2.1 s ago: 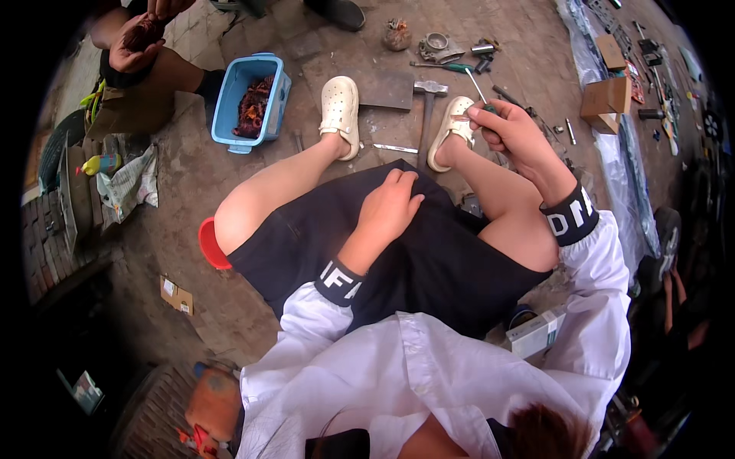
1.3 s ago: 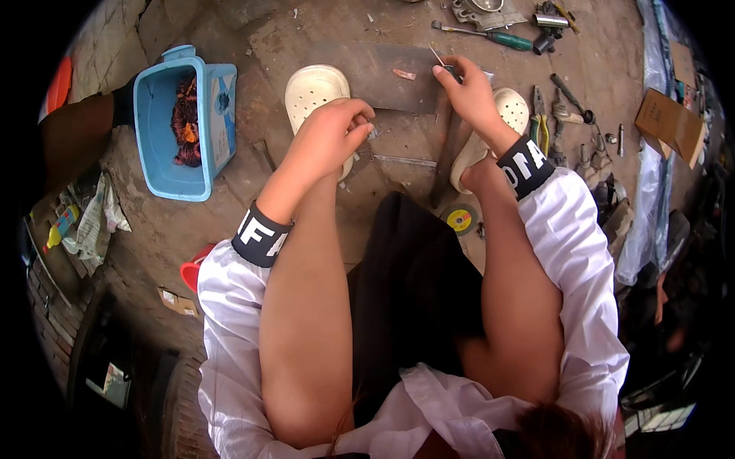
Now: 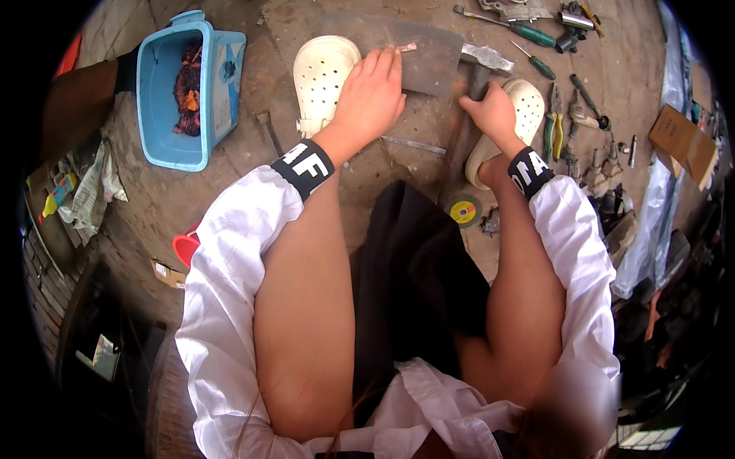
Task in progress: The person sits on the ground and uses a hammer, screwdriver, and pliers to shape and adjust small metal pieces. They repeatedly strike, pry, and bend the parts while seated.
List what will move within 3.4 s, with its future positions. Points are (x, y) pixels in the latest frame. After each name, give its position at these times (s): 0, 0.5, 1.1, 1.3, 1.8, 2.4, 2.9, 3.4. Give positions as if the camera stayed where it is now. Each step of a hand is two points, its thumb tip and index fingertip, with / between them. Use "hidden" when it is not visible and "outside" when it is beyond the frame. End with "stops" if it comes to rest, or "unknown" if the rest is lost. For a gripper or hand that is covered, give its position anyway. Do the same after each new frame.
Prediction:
long-handled steel hammer: (472, 101) (518, 97) (498, 53) (497, 42) (447, 65) (451, 50) (447, 54) (443, 64)
left hand: (399, 93)/(400, 51) (407, 91)/(410, 52) (380, 74)/(379, 63) (375, 68)/(374, 59) (367, 63)/(362, 60) (364, 58)/(358, 55) (370, 47)/(362, 45) (366, 60)/(361, 55)
right hand: (468, 96)/(486, 97) (516, 57)/(507, 79) (485, 60)/(503, 77) (495, 52)/(503, 71) (455, 76)/(483, 82) (459, 62)/(486, 76) (451, 56)/(480, 61) (449, 75)/(478, 86)

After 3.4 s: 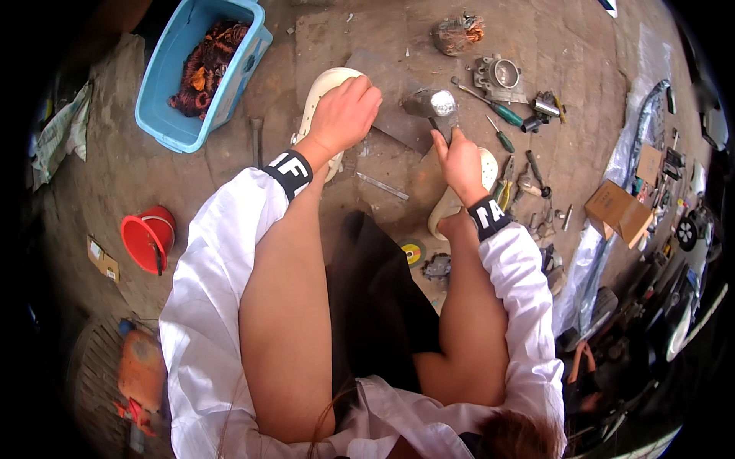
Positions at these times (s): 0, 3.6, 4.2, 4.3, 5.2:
small green-handled screwdriver: (501, 135) (254, 438) (268, 423) (270, 424) (258, 416)
long-handled steel hammer: (436, 129) outside stops
small copper and silver metal piece: hidden (233, 449) (238, 442) (238, 443) (228, 434)
left hand: (377, 106)/(376, 101) outside/(218, 452) (235, 457)/(241, 452) (235, 458)/(242, 455) (219, 451)/(224, 442)
right hand: (437, 138)/(456, 152) outside/(230, 458) outside/(243, 451) outside/(243, 452) outside/(245, 445)

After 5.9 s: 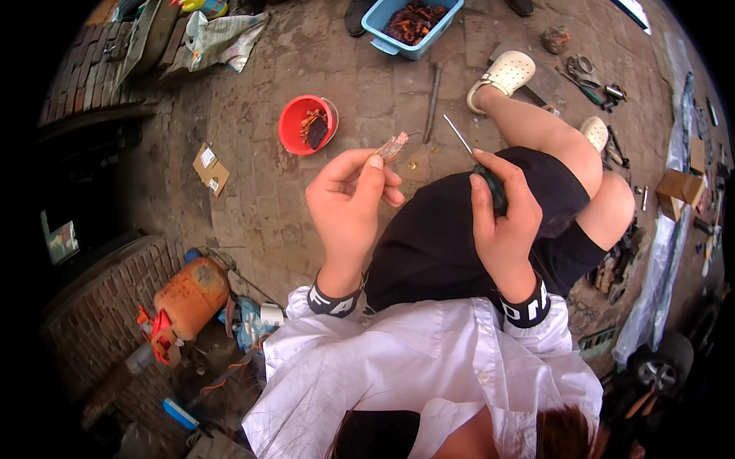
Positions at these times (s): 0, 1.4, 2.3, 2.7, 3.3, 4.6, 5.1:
small green-handled screwdriver: (481, 171) (459, 160) (455, 160) (457, 160) (456, 163) (463, 160) (463, 160)
small copper and silver metal piece: (392, 147) (431, 161) (431, 162) (429, 160) (436, 163) (440, 185) (436, 180)
left hand: (377, 159)/(389, 154) (424, 176)/(428, 181) (423, 176)/(424, 185) (421, 172)/(428, 185) (418, 173)/(431, 191) (431, 193)/(439, 199) (427, 188)/(437, 194)
right hand: (471, 179)/(477, 160) (439, 174)/(437, 172) (436, 173)/(437, 166) (439, 172)/(434, 169) (440, 173)/(434, 166) (451, 170)/(452, 191) (457, 168)/(446, 181)

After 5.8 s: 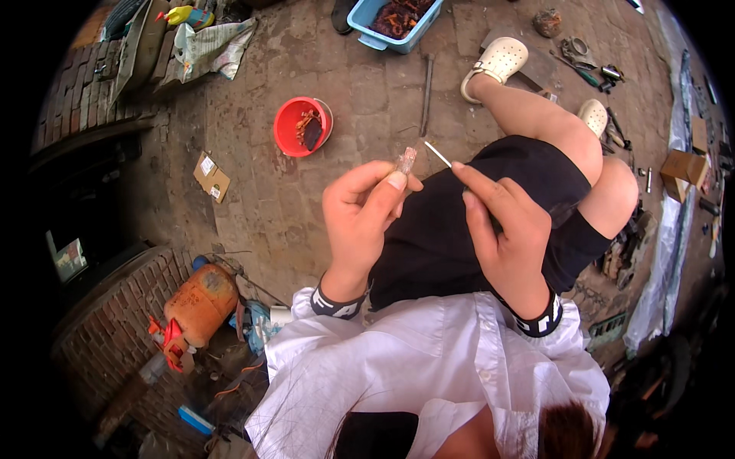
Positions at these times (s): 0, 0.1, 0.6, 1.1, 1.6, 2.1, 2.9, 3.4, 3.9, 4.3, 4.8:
small green-handled screwdriver: (450, 165) (460, 160) (449, 158) (427, 173) (438, 201) (415, 198) (426, 178) (450, 201) (457, 194) (482, 163) (483, 163)
small copper and silver metal piece: (405, 162) (405, 163) (403, 163) (388, 159) (388, 151) (371, 145) (406, 160) (399, 147) (387, 151) (433, 179) (438, 180)
left hand: (397, 174)/(412, 177) (396, 172)/(412, 177) (395, 174)/(411, 181) (387, 177)/(397, 177) (382, 168)/(397, 165) (376, 164)/(385, 154) (401, 173)/(406, 162) (393, 168)/(414, 156) (386, 171)/(409, 162) (415, 193)/(438, 180) (424, 195)/(443, 183)
right hand: (472, 197)/(467, 166) (474, 194)/(469, 160) (465, 199)/(459, 166) (450, 206)/(440, 177) (450, 218)/(443, 181) (424, 217)/(420, 179) (433, 197)/(429, 167) (449, 211)/(448, 184) (451, 201)/(439, 194) (451, 164)/(441, 174) (450, 164)/(446, 176)

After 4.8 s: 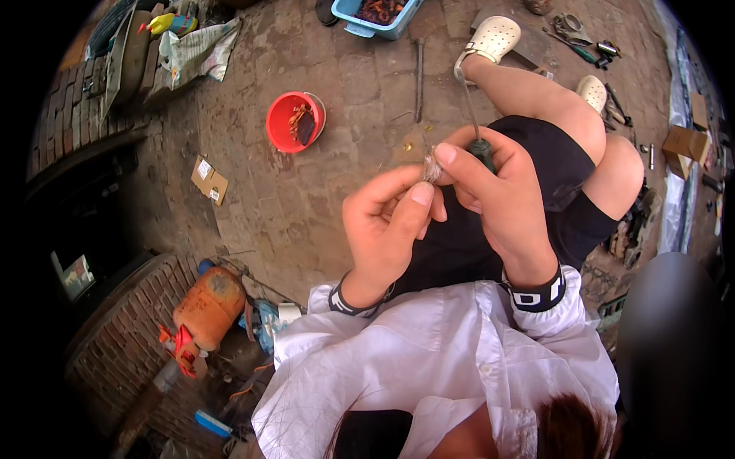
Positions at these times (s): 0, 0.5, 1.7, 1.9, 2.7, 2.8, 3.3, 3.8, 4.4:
small green-handled screwdriver: (479, 147) (472, 150) (408, 184) (403, 183) (411, 177) (411, 180) (409, 182) (420, 195) (426, 208)
small copper and silver metal piece: (432, 168) (431, 174) (381, 148) (376, 149) (378, 148) (379, 145) (383, 148) (379, 150) (395, 155)
left hand: (418, 185)/(438, 171) (420, 181)/(442, 192) (382, 166)/(393, 154) (376, 166)/(388, 154) (382, 171)/(397, 160) (378, 166)/(395, 152) (388, 167)/(398, 152) (392, 167)/(392, 153) (397, 172)/(409, 163)
right hand: (443, 150)/(441, 163) (445, 157)/(439, 169) (429, 224)/(422, 186) (423, 224)/(415, 186) (427, 221)/(422, 178) (430, 225)/(424, 185) (432, 225)/(423, 186) stops

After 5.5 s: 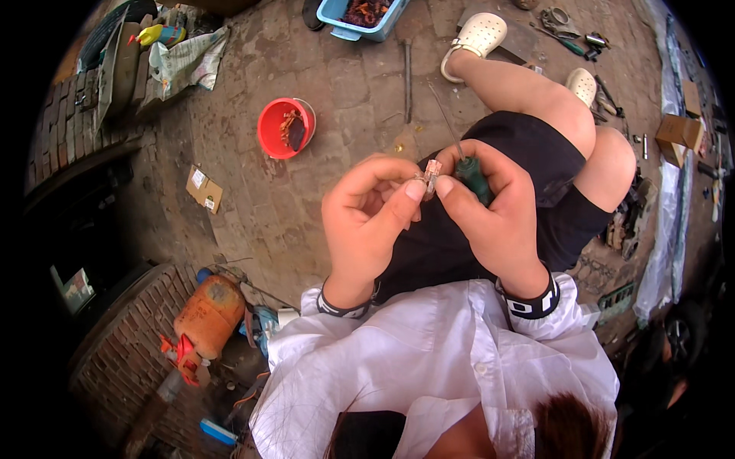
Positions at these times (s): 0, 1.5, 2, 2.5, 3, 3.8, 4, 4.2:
small green-handled screwdriver: (466, 165) (476, 158) (474, 160) (473, 162) (475, 164) (490, 143) (487, 150) (488, 151)
small copper and silver metal piece: (430, 177) (435, 173) (440, 170) (439, 174) (449, 180) (463, 156) (459, 165) (458, 168)
left hand: (415, 187)/(416, 174) (423, 185)/(426, 174) (428, 182)/(432, 173) (427, 184)/(443, 185) (433, 186)/(450, 191) (445, 165)/(460, 161) (444, 172)/(459, 168) (445, 173)/(460, 174)
right hand: (436, 180)/(436, 174) (445, 175)/(442, 168) (450, 174)/(445, 174) (449, 177)/(440, 176) (454, 180)/(441, 171) (467, 159)/(459, 151) (466, 169)/(458, 160) (465, 171)/(456, 162)

